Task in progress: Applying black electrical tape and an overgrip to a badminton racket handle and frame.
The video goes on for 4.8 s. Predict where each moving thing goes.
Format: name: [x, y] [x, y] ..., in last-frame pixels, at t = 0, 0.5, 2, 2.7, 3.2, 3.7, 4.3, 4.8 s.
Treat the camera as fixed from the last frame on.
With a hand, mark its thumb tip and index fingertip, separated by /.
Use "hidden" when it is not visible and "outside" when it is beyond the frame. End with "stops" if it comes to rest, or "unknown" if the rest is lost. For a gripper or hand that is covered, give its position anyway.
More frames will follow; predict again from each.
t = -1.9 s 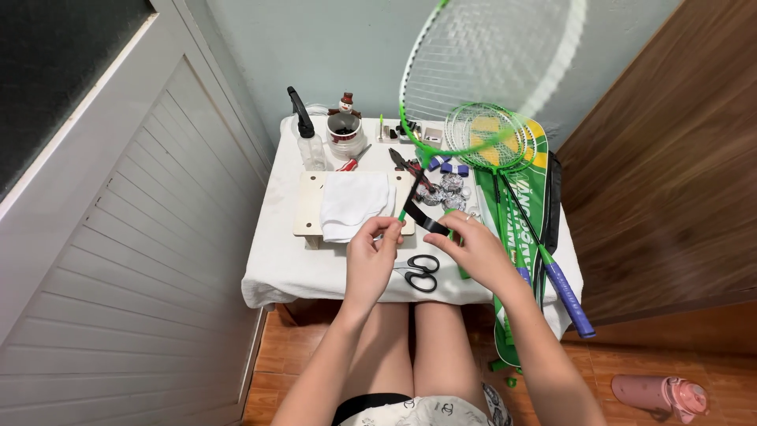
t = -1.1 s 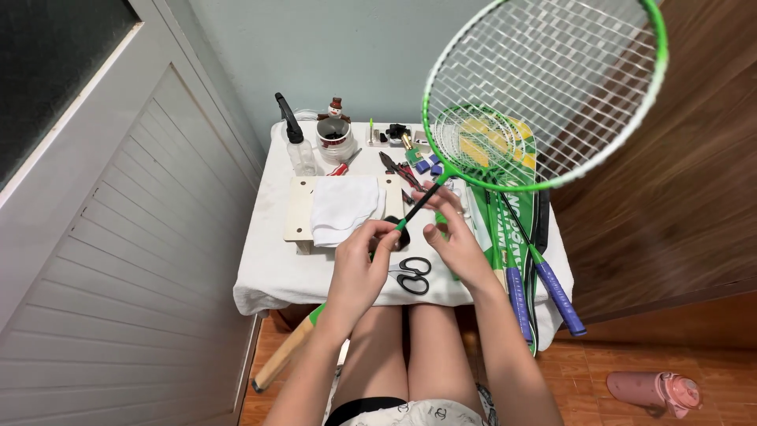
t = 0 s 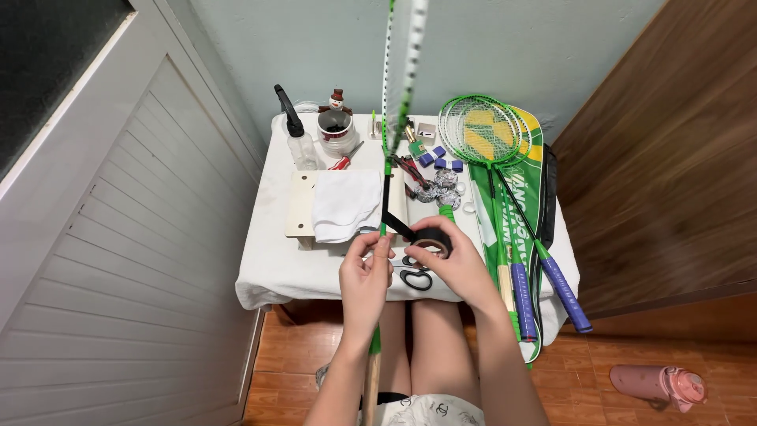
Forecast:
green and white badminton racket with bare wooden handle: [387, 181] [386, 180] [390, 179] [401, 175] [398, 171] [405, 173] [402, 175] [444, 180]
roll of black electrical tape: [432, 243] [444, 246] [451, 238] [450, 234] [445, 235] [448, 237] [444, 236] [424, 233]
left hand: [385, 242]/[391, 238] [386, 240]/[393, 241] [387, 228]/[404, 238] [397, 234]/[411, 235] [392, 230]/[410, 238] [407, 236]/[406, 231] [394, 232]/[407, 246] [406, 236]/[410, 253]
right hand: [408, 253]/[411, 229] [435, 244]/[437, 235] [437, 245]/[443, 232] [435, 245]/[449, 233] [430, 245]/[444, 233] [433, 247]/[447, 236] [432, 244]/[447, 234] [439, 249]/[431, 225]

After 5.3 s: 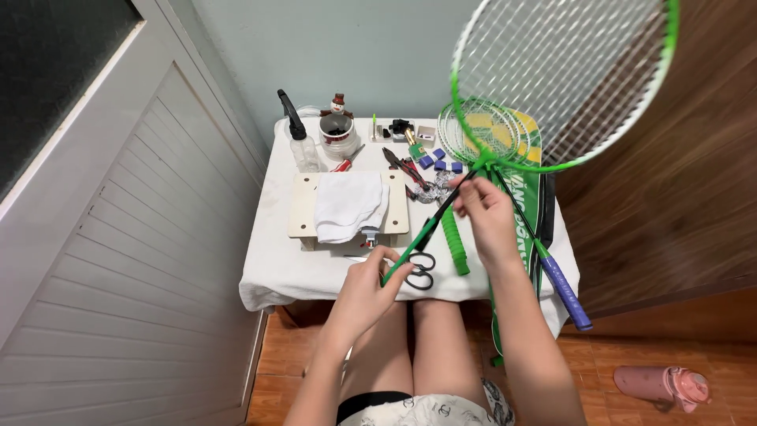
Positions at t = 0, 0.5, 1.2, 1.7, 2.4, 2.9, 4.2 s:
green and white badminton racket with bare wooden handle: [472, 174] [439, 155] [422, 151] [426, 155] [417, 160] [403, 166] [400, 167]
roll of black electrical tape: [426, 235] [420, 212] [442, 214] [443, 221] [447, 228] [444, 233] [438, 234]
left hand: [408, 266]/[397, 265] [392, 256]/[389, 256] [389, 247]/[393, 259] [403, 251]/[410, 256] [399, 248]/[409, 257] [398, 246]/[406, 256] [399, 243]/[408, 250]
right hand: [460, 186]/[447, 188] [409, 242]/[430, 213] [446, 217]/[449, 220] [441, 223]/[444, 230] [438, 228]/[443, 230] [431, 233]/[439, 238] [424, 236]/[428, 238]

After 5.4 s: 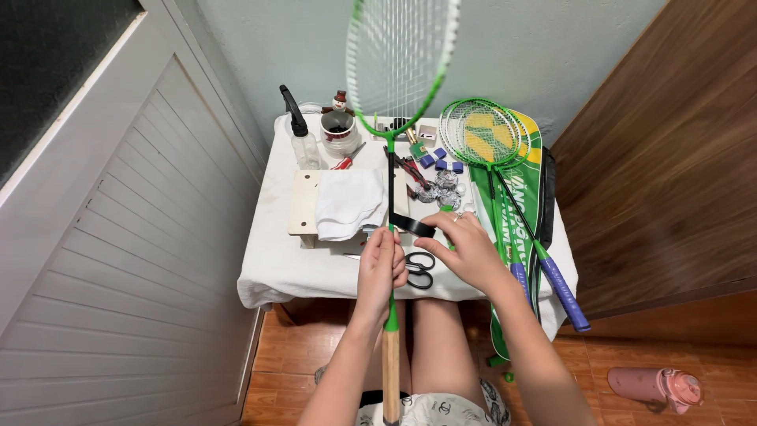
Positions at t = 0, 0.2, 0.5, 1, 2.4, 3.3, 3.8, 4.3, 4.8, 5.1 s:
green and white badminton racket with bare wooden handle: [392, 157] [400, 163] [399, 158] [404, 145] [476, 152] [438, 135] [413, 135] [417, 136] [418, 133] [415, 141]
roll of black electrical tape: [423, 230] [431, 240] [437, 236] [438, 227] [440, 227] [441, 221] [435, 224] [441, 225] [434, 226] [436, 234]
left hand: [385, 232]/[396, 245] [390, 236]/[401, 250] [390, 233]/[410, 239] [397, 226]/[409, 224] [410, 249]/[404, 246] [406, 247]/[410, 259] [402, 234]/[410, 244] [402, 232]/[415, 248] [405, 228]/[415, 236] [401, 230]/[410, 245]
right hand: [421, 244]/[426, 228] [425, 249]/[432, 233] [428, 247]/[437, 231] [426, 241]/[437, 224] [464, 218]/[463, 186] [434, 233]/[448, 223] [424, 234]/[438, 220] [427, 236]/[443, 221] [428, 248]/[441, 224] [426, 251]/[437, 227]

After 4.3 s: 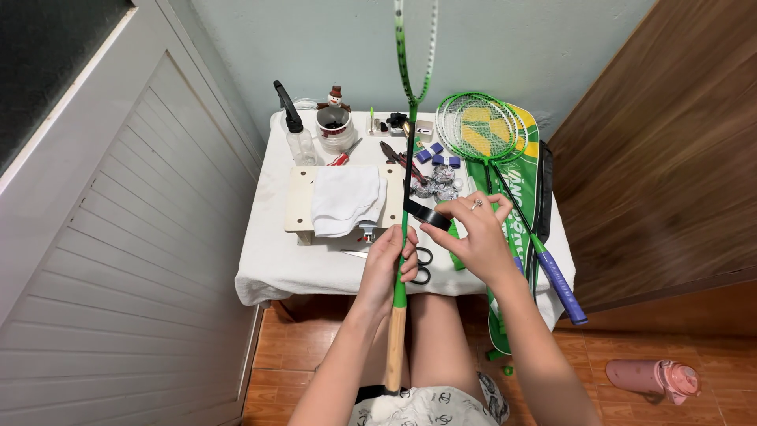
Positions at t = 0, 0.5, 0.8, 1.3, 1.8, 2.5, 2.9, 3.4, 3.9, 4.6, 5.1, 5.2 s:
green and white badminton racket with bare wooden handle: [412, 130] [412, 127] [410, 135] [414, 136] [397, 131] [410, 135] [439, 150] [487, 163] [483, 160] [466, 123] [447, 118] [436, 118]
roll of black electrical tape: [436, 220] [430, 221] [432, 228] [440, 239] [444, 235] [443, 236] [427, 239] [434, 262] [426, 244] [436, 230] [452, 230] [448, 227]
left hand: [398, 227]/[411, 243] [400, 223]/[411, 232] [396, 225]/[406, 241] [394, 227]/[407, 241] [395, 224]/[403, 231] [392, 220]/[400, 228] [409, 224]/[408, 201] [418, 262]/[396, 225] [390, 253]/[375, 253] [385, 244]/[372, 246] [395, 251]/[395, 254] [396, 252]/[400, 248]
right hand: [423, 231]/[439, 216] [424, 243]/[437, 219] [422, 246]/[433, 222] [426, 247]/[443, 237] [427, 248]/[448, 238] [425, 249]/[447, 236] [424, 252]/[431, 228] [466, 184]/[454, 188] [441, 224]/[444, 202] [438, 237]/[428, 239] [443, 231]/[445, 231] [442, 230]/[442, 229]

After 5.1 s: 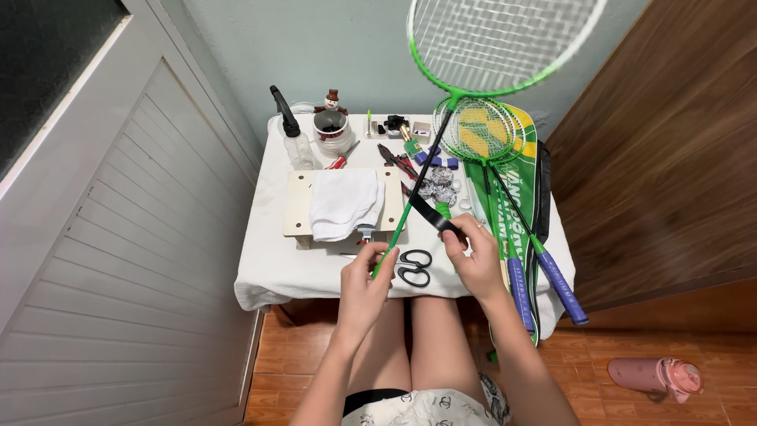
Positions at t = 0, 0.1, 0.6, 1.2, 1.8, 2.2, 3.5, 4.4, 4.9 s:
green and white badminton racket with bare wooden handle: [446, 120] [435, 119] [417, 126] [417, 124] [412, 128] [414, 131] [388, 123] [401, 131] [428, 135]
roll of black electrical tape: [452, 231] [448, 228] [442, 227] [442, 231] [438, 236] [436, 236] [440, 241] [437, 244] [425, 249]
left hand: [395, 252]/[396, 255] [396, 253]/[400, 249] [404, 248]/[412, 243] [398, 248]/[410, 256] [405, 247]/[410, 243] [402, 244]/[413, 248] [392, 238]/[395, 241] [401, 239]/[397, 230] [406, 245]/[407, 218]
right hand: [443, 232]/[445, 232] [442, 231]/[442, 230] [434, 228]/[435, 224] [435, 236]/[436, 227] [427, 239]/[428, 233] [428, 238]/[431, 234] [425, 249]/[438, 248] [424, 250]/[436, 250] [423, 261]/[422, 249]

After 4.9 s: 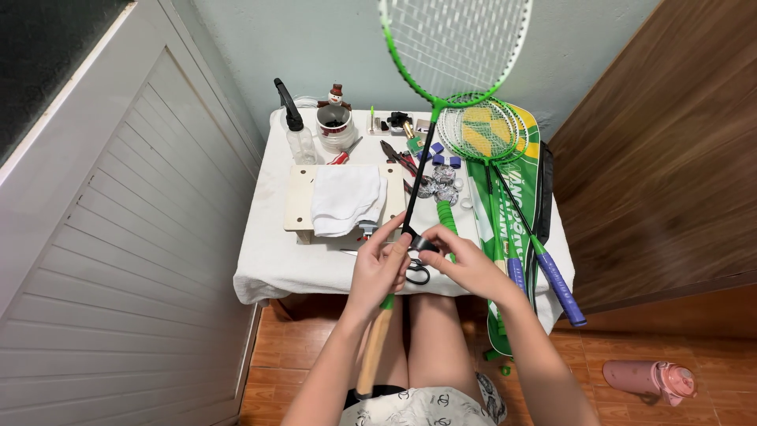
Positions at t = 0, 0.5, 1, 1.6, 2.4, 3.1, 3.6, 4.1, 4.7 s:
green and white badminton racket with bare wooden handle: [431, 130] [480, 166] [470, 128] [429, 100] [431, 107] stops
roll of black electrical tape: [426, 245] [435, 270] [422, 230] [429, 218] [445, 226] [442, 234] [443, 232] [441, 234] [436, 235]
left hand: [407, 240]/[408, 214] [420, 263]/[418, 228] [396, 259]/[388, 254] [396, 244]/[389, 231] [394, 243]/[412, 242] [406, 247]/[405, 231] [404, 240]/[415, 228] [404, 241]/[416, 232] [407, 240]/[408, 210]
right hand: [424, 257]/[423, 245] [459, 199]/[436, 209] [446, 212]/[438, 184] [430, 227]/[432, 222] [434, 234]/[446, 222] [431, 242]/[444, 228] [432, 240]/[444, 227] [429, 244]/[443, 232] [425, 246]/[438, 233]

